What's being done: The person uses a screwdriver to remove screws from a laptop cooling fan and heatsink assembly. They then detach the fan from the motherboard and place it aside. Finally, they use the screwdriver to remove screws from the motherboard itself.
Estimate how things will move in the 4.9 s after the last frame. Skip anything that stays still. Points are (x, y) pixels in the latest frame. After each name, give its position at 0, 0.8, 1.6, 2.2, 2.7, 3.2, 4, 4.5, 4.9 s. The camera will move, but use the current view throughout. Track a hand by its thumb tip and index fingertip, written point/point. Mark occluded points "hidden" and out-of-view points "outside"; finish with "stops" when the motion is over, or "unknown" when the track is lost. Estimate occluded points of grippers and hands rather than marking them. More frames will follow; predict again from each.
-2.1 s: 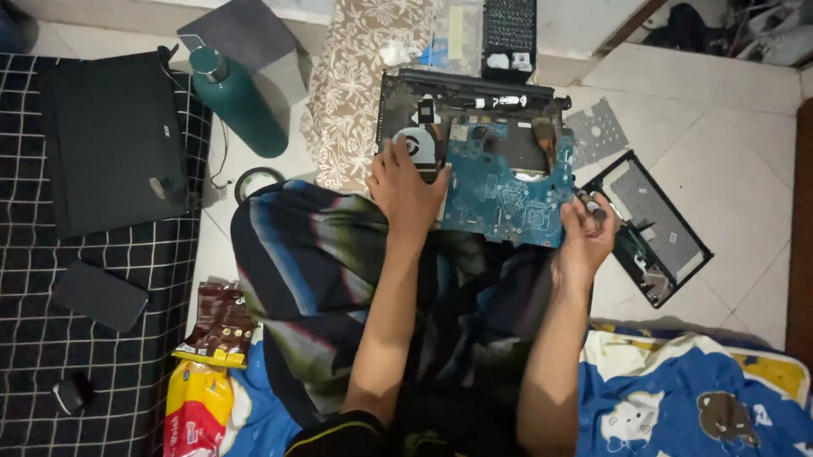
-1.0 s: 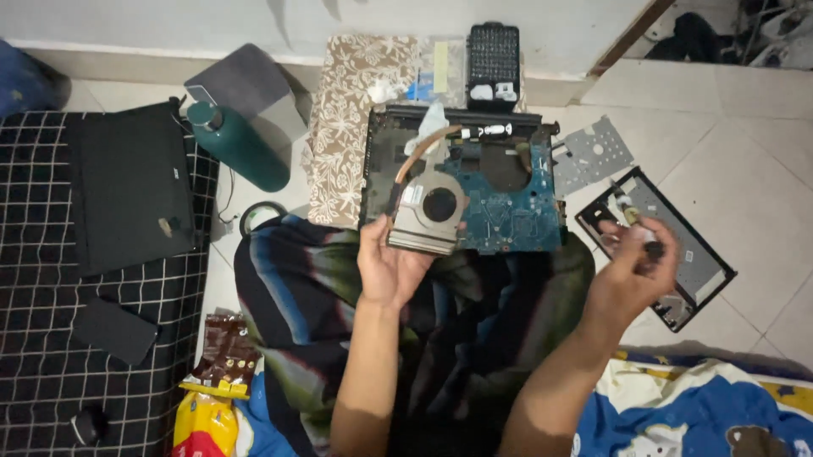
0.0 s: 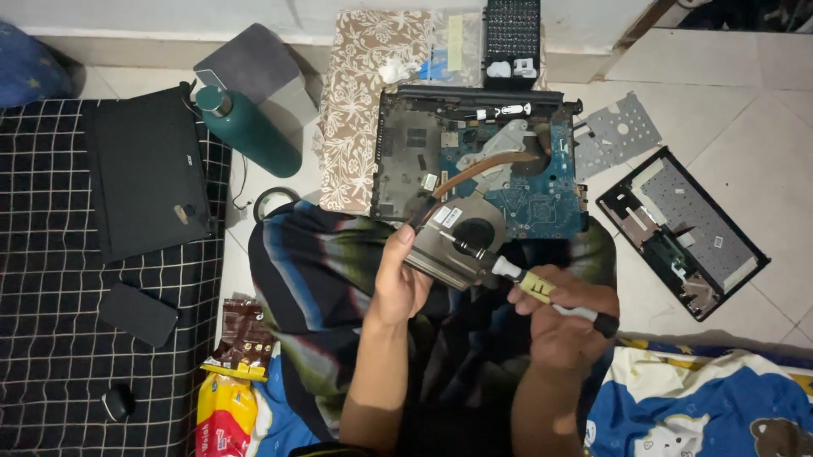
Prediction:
laptop cooling fan with copper heatsink pipe: (460, 234) (461, 234) (448, 229) (445, 230) (447, 232) (446, 232) (447, 229) (448, 230) (445, 221)
white and black screwdriver with yellow label: (536, 286) (550, 281) (564, 288) (558, 287) (565, 285) (567, 290) (573, 291) (565, 284) (585, 305)
left hand: (409, 230)/(446, 204) (410, 235)/(455, 208) (414, 234)/(441, 221) (451, 247)/(442, 212) (456, 245)/(445, 210) (451, 253)/(440, 224) (451, 240)/(445, 222) stops
right hand: (592, 319)/(555, 301) (602, 320)/(577, 297) (617, 331)/(585, 309) (610, 327)/(575, 307) (622, 330)/(596, 305) (625, 339)/(593, 310) (629, 332)/(609, 304) (616, 327)/(599, 300) (652, 328)/(623, 307)

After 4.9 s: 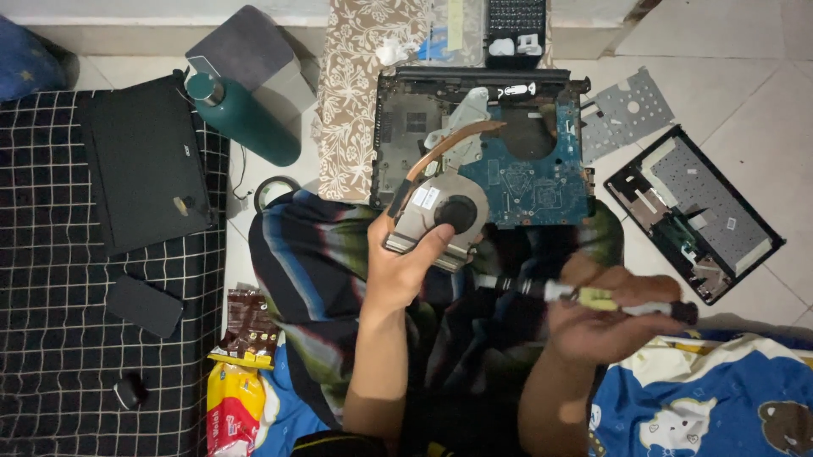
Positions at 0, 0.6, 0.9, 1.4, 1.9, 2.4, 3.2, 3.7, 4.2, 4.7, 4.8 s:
white and black screwdriver with yellow label: (591, 297) (575, 270) (570, 271) (576, 270) (570, 270) (571, 307) (574, 279) (569, 285) (569, 278) (564, 276) (562, 276)
left hand: (448, 226)/(442, 208) (454, 227)/(447, 207) (454, 228)/(440, 182) (454, 228)/(443, 197) (453, 232)/(443, 202) (451, 230)/(442, 207) (450, 227)/(443, 205) (456, 229)/(447, 199) (450, 234)/(444, 210) (451, 231)/(444, 204) (452, 236)/(443, 211)
right hand: (662, 321)/(630, 299) (625, 310)/(612, 283) (613, 309)/(604, 287) (635, 311)/(614, 280) (594, 295)/(596, 279) (606, 315)/(601, 292) (604, 303)/(602, 283) (604, 312)/(595, 282) (602, 311)/(590, 282) (586, 308)/(586, 283) (586, 306)/(580, 283)

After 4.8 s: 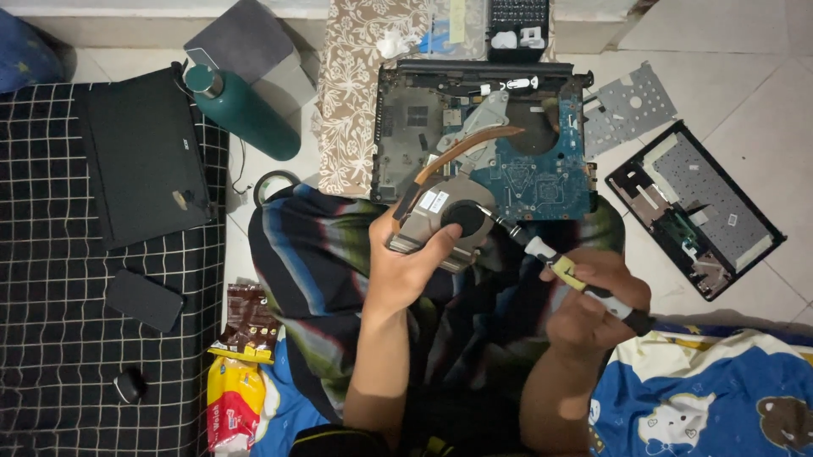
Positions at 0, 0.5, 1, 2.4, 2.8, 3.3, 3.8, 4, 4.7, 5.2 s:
white and black screwdriver with yellow label: (565, 270) (583, 273) (577, 272) (570, 275) (585, 282) (580, 275) (593, 299) (584, 287) (575, 277) (591, 290)
left hand: (454, 230)/(446, 205) (453, 225)/(445, 206) (454, 225)/(438, 233) (449, 233)/(444, 212) (452, 226)/(444, 200) (454, 227)/(447, 204) (452, 230)/(445, 211) (455, 230)/(448, 215) (457, 229)/(437, 240) (452, 226)/(445, 214)
right hand: (590, 300)/(584, 277) (618, 297)/(619, 278) (603, 296)/(602, 274) (599, 311)/(590, 290) (626, 304)/(614, 283) (592, 325)/(609, 282) (640, 325)/(629, 299) (633, 306)/(613, 284) (596, 308)/(600, 282) (632, 320)/(610, 292)

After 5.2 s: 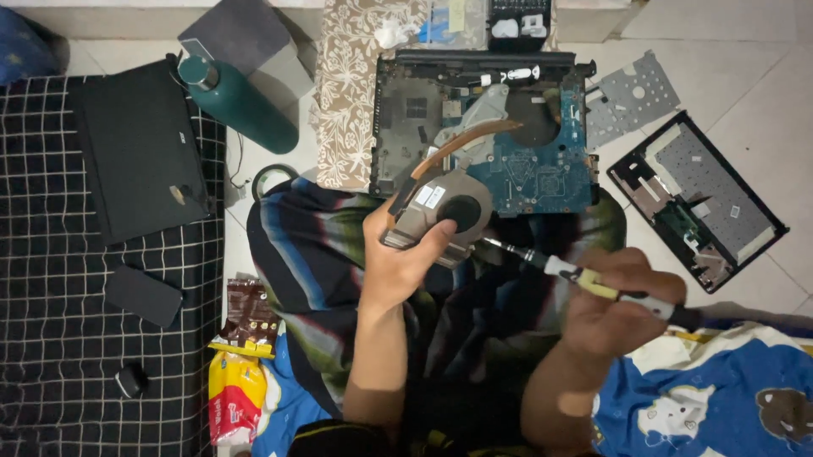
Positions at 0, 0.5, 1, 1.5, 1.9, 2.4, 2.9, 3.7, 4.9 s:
laptop cooling fan with copper heatsink pipe: (445, 208) (451, 212) (449, 206) (454, 209) (454, 208) (454, 205) (433, 213) (420, 212) (457, 218)
white and black screwdriver with yellow label: (593, 282) (574, 270) (562, 303) (568, 268) (562, 264) (581, 279) (613, 286) (518, 265) (579, 265)
left hand: (451, 216)/(445, 205) (456, 224)/(448, 221) (463, 220)/(453, 222) (462, 220)/(453, 228) (467, 221)/(452, 228) (464, 219)/(456, 200) (417, 203)/(434, 186) (436, 206)/(439, 198) (433, 213)/(433, 227)
right hand: (635, 312)/(612, 283) (600, 314)/(590, 281) (604, 311)/(584, 301) (587, 295)/(584, 274) (591, 298)/(578, 268) (620, 302)/(607, 284) (667, 319)/(650, 290) (530, 288)/(539, 272) (613, 289)/(607, 268)

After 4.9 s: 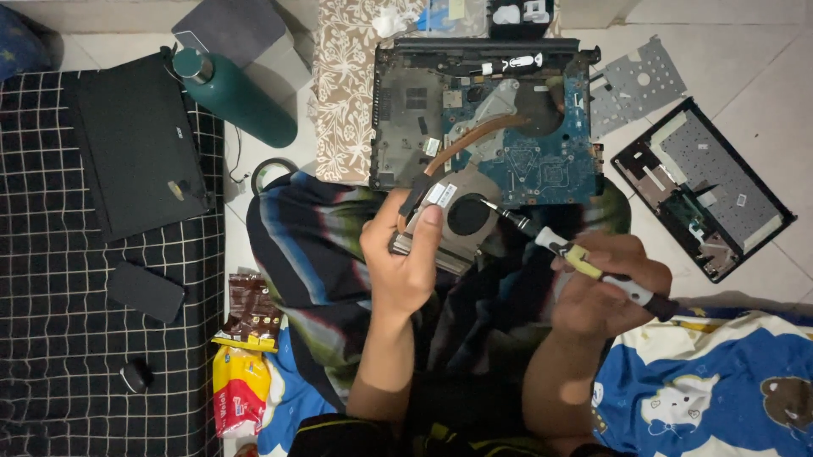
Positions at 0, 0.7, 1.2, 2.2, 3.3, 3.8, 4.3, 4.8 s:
laptop cooling fan with copper heatsink pipe: (456, 213) (459, 208) (462, 213) (464, 212) (437, 194) (450, 228) (468, 234) (503, 221)
white and black screwdriver with yellow label: (582, 260) (591, 269) (582, 265) (582, 273) (607, 295) (543, 237) (553, 247) (576, 254)
left hand: (432, 209)/(432, 222) (441, 212)/(446, 214) (446, 216)/(449, 219) (446, 216)/(448, 216) (417, 182)/(418, 162) (443, 227)/(443, 208) (439, 238)/(428, 253) (445, 235)/(454, 208)
right hand: (617, 284)/(610, 262) (630, 290)/(625, 275) (616, 294)/(613, 273) (622, 296)/(614, 279) (652, 281)/(624, 291) (500, 235)/(495, 237) (508, 234)/(503, 246) (545, 230)/(550, 230)

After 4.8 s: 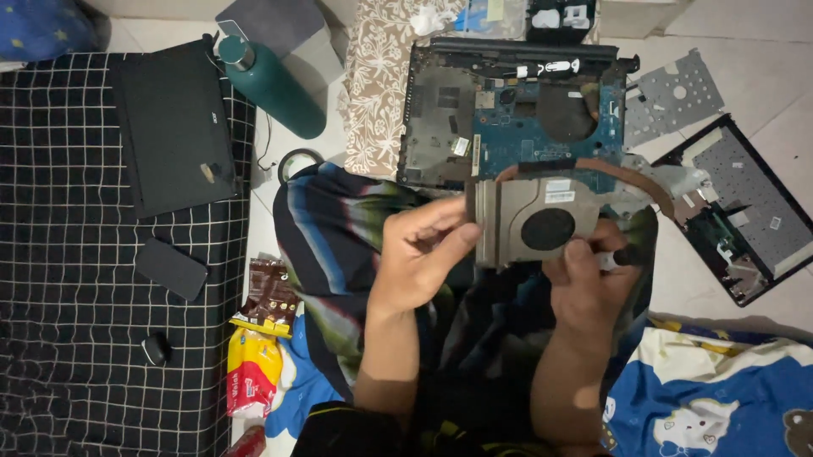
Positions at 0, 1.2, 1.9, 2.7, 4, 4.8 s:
laptop cooling fan with copper heatsink pipe: (536, 221) (534, 225) (536, 202) (545, 202) (546, 226) (533, 239)
white and black screwdriver with yellow label: (607, 260) (599, 258) (594, 245) (600, 247) (607, 283) (596, 293)
left hand: (479, 230)/(490, 204) (478, 226)/(495, 195) (475, 208)/(469, 157) (482, 227)/(472, 156) (493, 212)/(476, 166) (485, 206)/(477, 197)
right hand: (576, 234)/(582, 235) (552, 225)/(558, 232) (563, 212)/(555, 228) (566, 214)/(572, 227) (556, 240)/(598, 246) (532, 255)/(563, 255)

